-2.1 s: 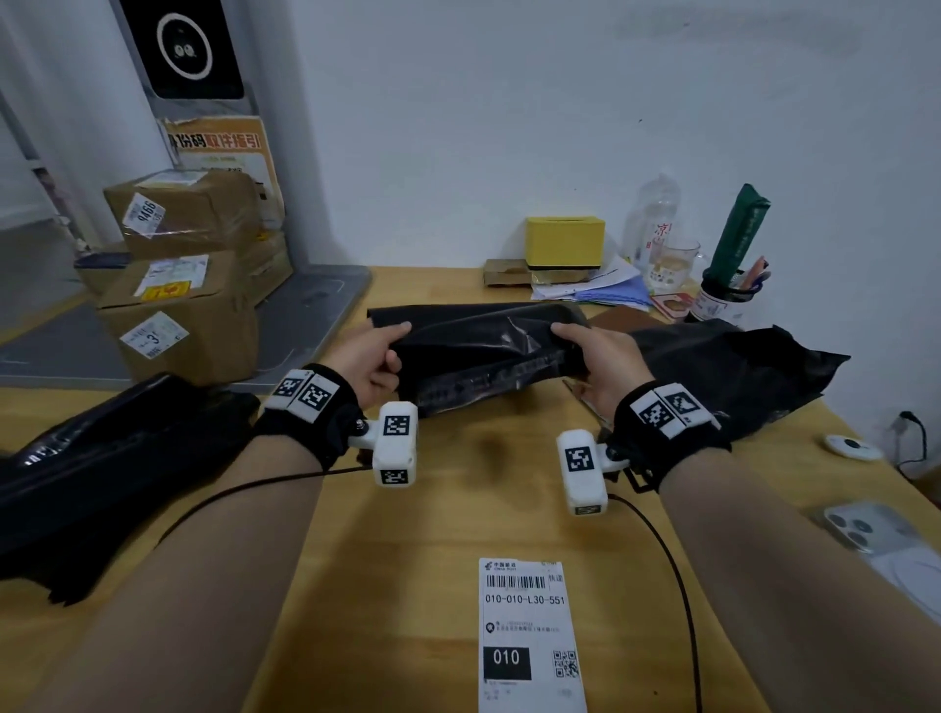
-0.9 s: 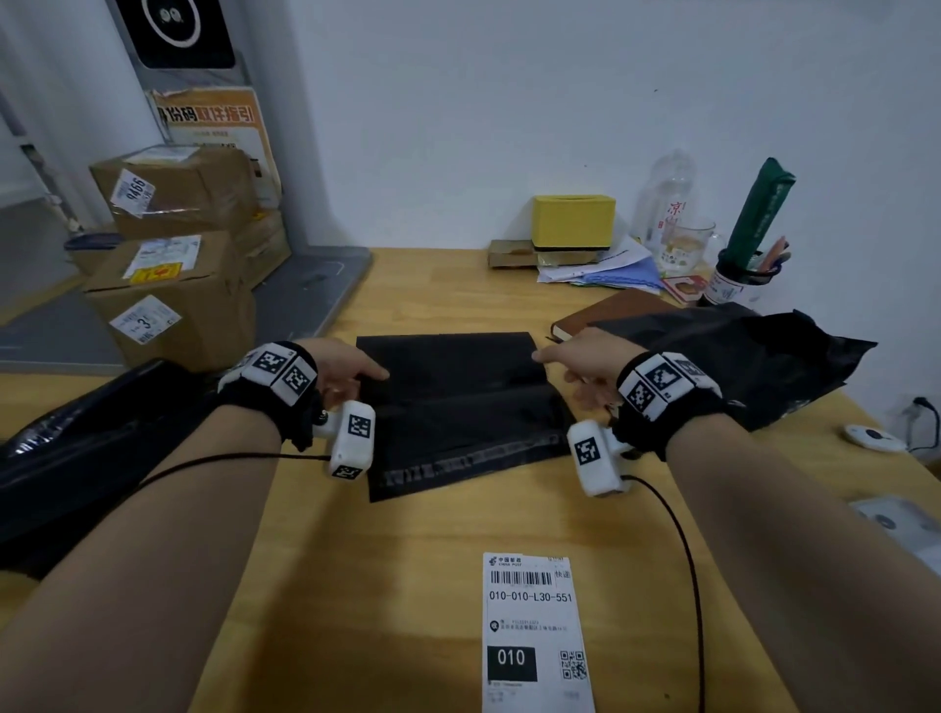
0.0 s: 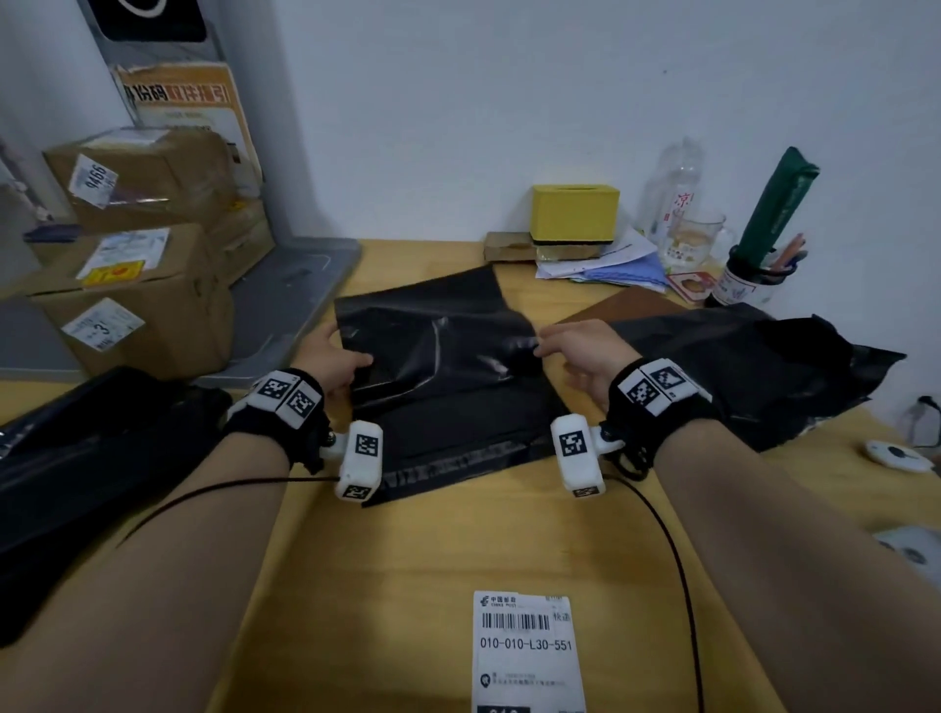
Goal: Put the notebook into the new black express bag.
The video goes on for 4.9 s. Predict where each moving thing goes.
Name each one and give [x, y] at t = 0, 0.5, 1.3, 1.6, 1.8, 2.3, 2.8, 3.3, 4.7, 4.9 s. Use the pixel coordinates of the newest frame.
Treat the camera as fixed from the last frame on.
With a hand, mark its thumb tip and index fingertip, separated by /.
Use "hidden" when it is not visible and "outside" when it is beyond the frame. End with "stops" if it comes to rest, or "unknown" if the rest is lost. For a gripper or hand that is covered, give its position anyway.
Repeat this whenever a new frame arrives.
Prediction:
flat black express bag: [445, 382] [454, 376] [454, 376] [454, 376] [454, 376] [454, 376] [454, 376] [427, 375] [444, 343] [449, 344]
brown notebook: [625, 309] [625, 309] [651, 308] [637, 312] [618, 309] [502, 272] [504, 311] [516, 317] [574, 409] [569, 441]
torn black express bag: [772, 370] [772, 370] [769, 357] [770, 346] [764, 343] [752, 373] stops
left hand: [372, 353]/[362, 326] [506, 309]/[507, 310] [571, 321]/[569, 319] [578, 316]/[566, 332] [558, 313]/[547, 321] [458, 314]/[449, 322] [424, 398]/[452, 393] [493, 454]/[479, 422] [450, 366]/[444, 356] [454, 362]/[445, 351]
right hand: [539, 354]/[532, 339] [644, 307]/[628, 304] [649, 332]/[657, 345] [647, 335]/[657, 346] [643, 324]/[661, 338] [534, 278]/[527, 307] [548, 340]/[520, 347] [555, 350]/[527, 355] [648, 378]/[613, 390] [638, 389]/[613, 406]

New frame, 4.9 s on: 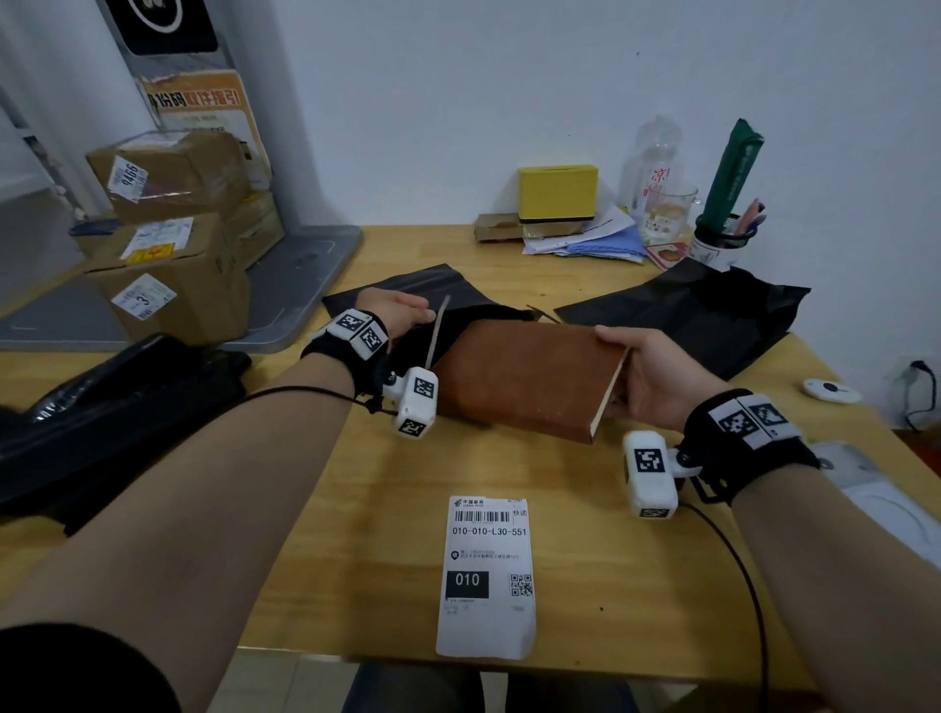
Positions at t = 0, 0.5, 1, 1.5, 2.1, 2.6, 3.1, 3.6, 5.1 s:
flat black express bag: [434, 306] [435, 305] [430, 307] [427, 311] [445, 302] [436, 323] [429, 325] [430, 325] [445, 293]
brown notebook: [529, 376] [512, 360] [493, 368] [478, 373] [464, 349] [452, 381] [453, 388] [453, 388] [454, 252]
left hand: [439, 322]/[431, 312] [441, 326]/[435, 313] [452, 339]/[447, 326] [454, 347]/[459, 333] [439, 314]/[440, 301] [422, 346]/[424, 336] [368, 366]/[354, 374] [373, 367]/[363, 377] [351, 268]/[362, 267]
right hand: [590, 333]/[573, 351] [583, 340]/[574, 357] [545, 357]/[540, 374] [518, 359]/[519, 376] [505, 341]/[503, 358] [494, 360]/[507, 389] [517, 365]/[525, 376] [515, 379]/[523, 383] [526, 261]/[508, 267]

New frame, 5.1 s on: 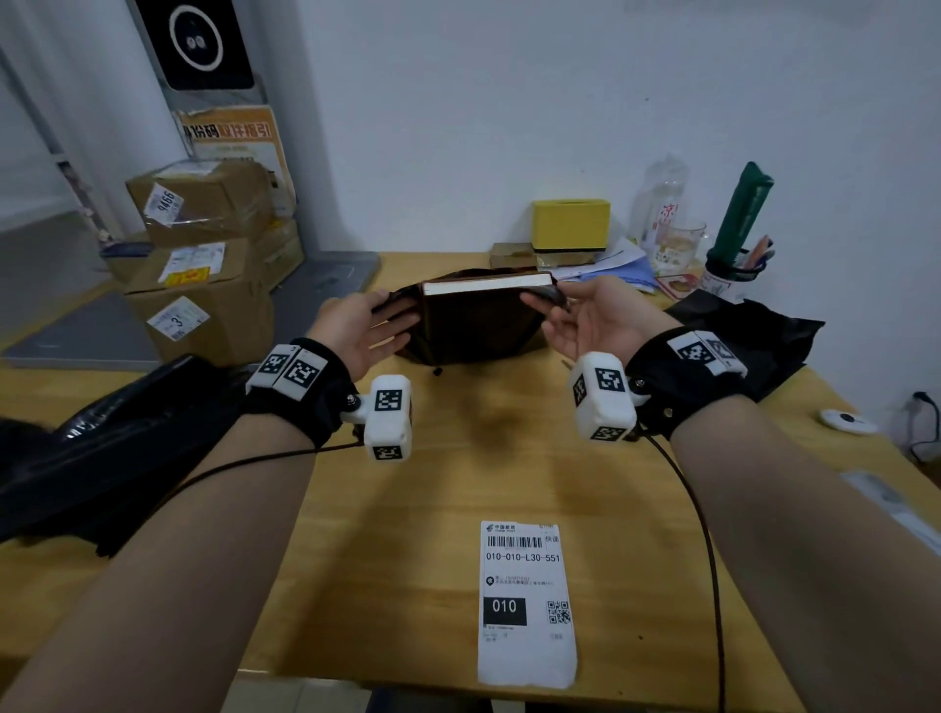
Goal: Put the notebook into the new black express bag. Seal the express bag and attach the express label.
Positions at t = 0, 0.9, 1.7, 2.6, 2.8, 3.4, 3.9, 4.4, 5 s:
flat black express bag: [475, 320] [477, 253] [472, 218] [488, 277] [493, 333] [485, 370] [494, 366] stops
left hand: [385, 295]/[394, 294] [380, 186]/[391, 180] [377, 142]/[377, 140] [403, 261]/[414, 256] [421, 331]/[438, 328] [437, 428]/[434, 432] [447, 434]/[440, 436] [463, 416]/[464, 402] [463, 413]/[468, 402]
right hand: [555, 292]/[538, 297] [573, 195]/[536, 192] [567, 145]/[549, 145] [571, 263]/[561, 260] [587, 317]/[589, 319] [510, 317]/[518, 336] [485, 383]/[472, 399] [485, 387]/[479, 403] [480, 410]/[466, 411]

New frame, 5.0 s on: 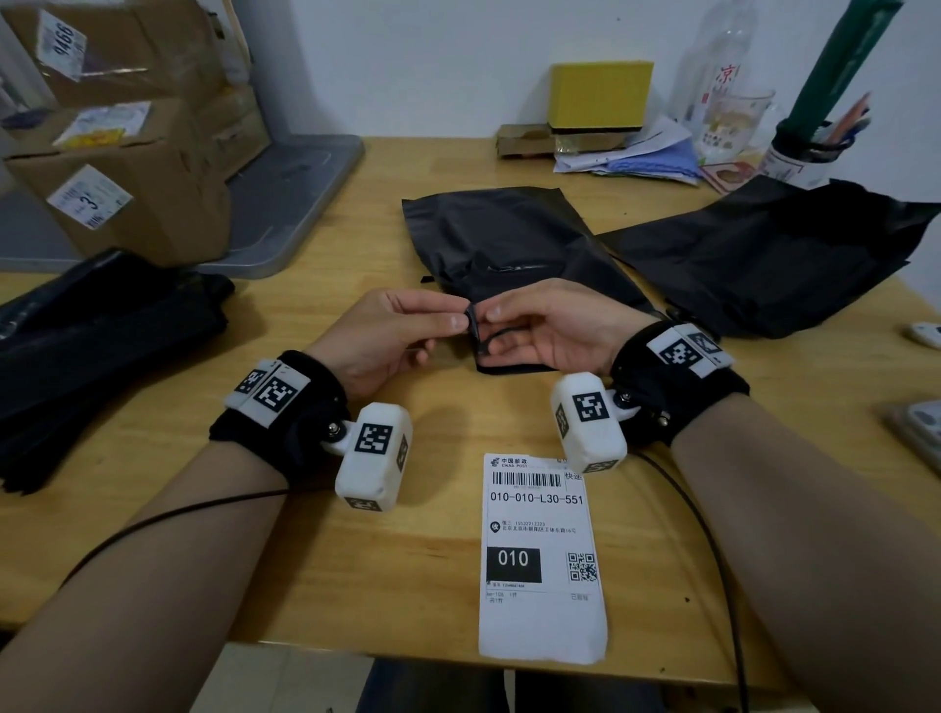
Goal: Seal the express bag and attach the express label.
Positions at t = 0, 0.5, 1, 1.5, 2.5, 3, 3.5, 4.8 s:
flat black express bag: [512, 265] [512, 263] [511, 261] [510, 264] [505, 266] [499, 269] [492, 277] [489, 282]
clear adhesive backing strip: hidden hidden hidden [474, 314] [512, 309] [577, 303] [603, 360] [667, 361]
left hand: [462, 322]/[469, 308] [467, 326]/[477, 312] [463, 322]/[472, 310] [450, 334]/[446, 326] [440, 324]/[445, 350] [414, 327]/[418, 342] [367, 314]/[362, 324] [354, 296]/[363, 299]
right hand: [484, 318]/[467, 320] [474, 316]/[464, 328] [479, 318]/[468, 322] [480, 317]/[472, 323] [533, 286]/[523, 293] [622, 259]/[619, 269] [612, 285]/[610, 313] [639, 307]/[634, 293]

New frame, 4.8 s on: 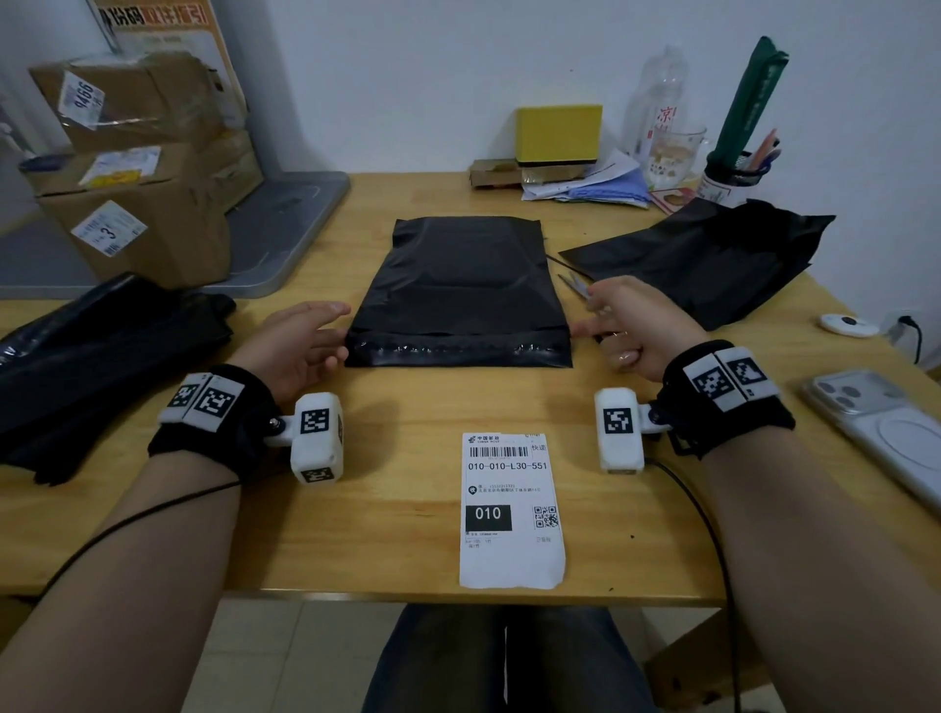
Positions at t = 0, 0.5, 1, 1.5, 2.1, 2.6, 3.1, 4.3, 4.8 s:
left hand: [345, 305]/[354, 309] [332, 339]/[378, 320] [350, 331]/[370, 317] [364, 321]/[366, 335] [363, 333]/[351, 353] [366, 341]/[341, 356] [367, 329]/[331, 347] [414, 299]/[425, 321] [391, 282]/[401, 306]
right hand: [590, 307]/[586, 297] [582, 337]/[542, 326] [564, 337]/[543, 316] [557, 314]/[560, 328] [553, 325]/[580, 345] [550, 336]/[585, 347] [552, 310]/[592, 324] [475, 279]/[475, 298] [479, 282]/[481, 298]

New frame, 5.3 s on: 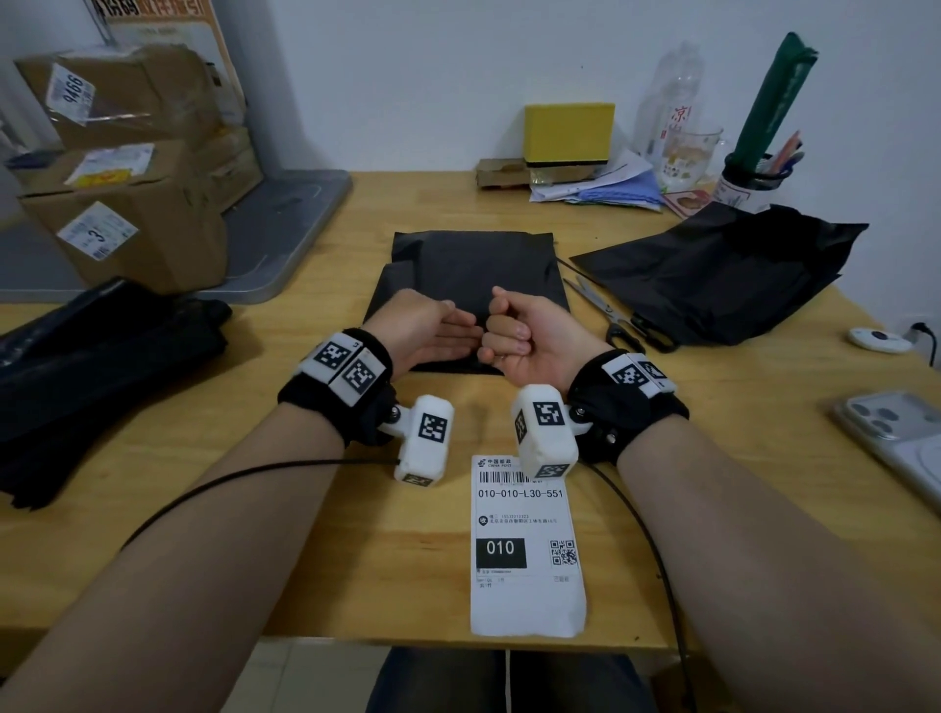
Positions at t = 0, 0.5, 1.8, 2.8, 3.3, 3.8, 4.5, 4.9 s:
flat black express bag: [468, 294] [467, 300] [473, 298] [473, 301] [476, 301] [470, 300] [469, 316] [469, 316]
clear adhesive backing strip: hidden hidden hidden [571, 352] [595, 328] [543, 340] hidden hidden
left hand: [451, 304]/[473, 324] [349, 321]/[375, 332] [405, 298]/[423, 316] [418, 328]/[440, 342] [395, 291]/[423, 334] [402, 303]/[434, 335] [462, 382]/[470, 405] [496, 396]/[507, 418]
right hand: [495, 293]/[503, 309] [495, 294]/[503, 309] [502, 281]/[513, 302] [551, 307]/[524, 315] [570, 279]/[536, 284] [546, 308]/[509, 320] [547, 371]/[547, 420] [543, 448]/[597, 456]

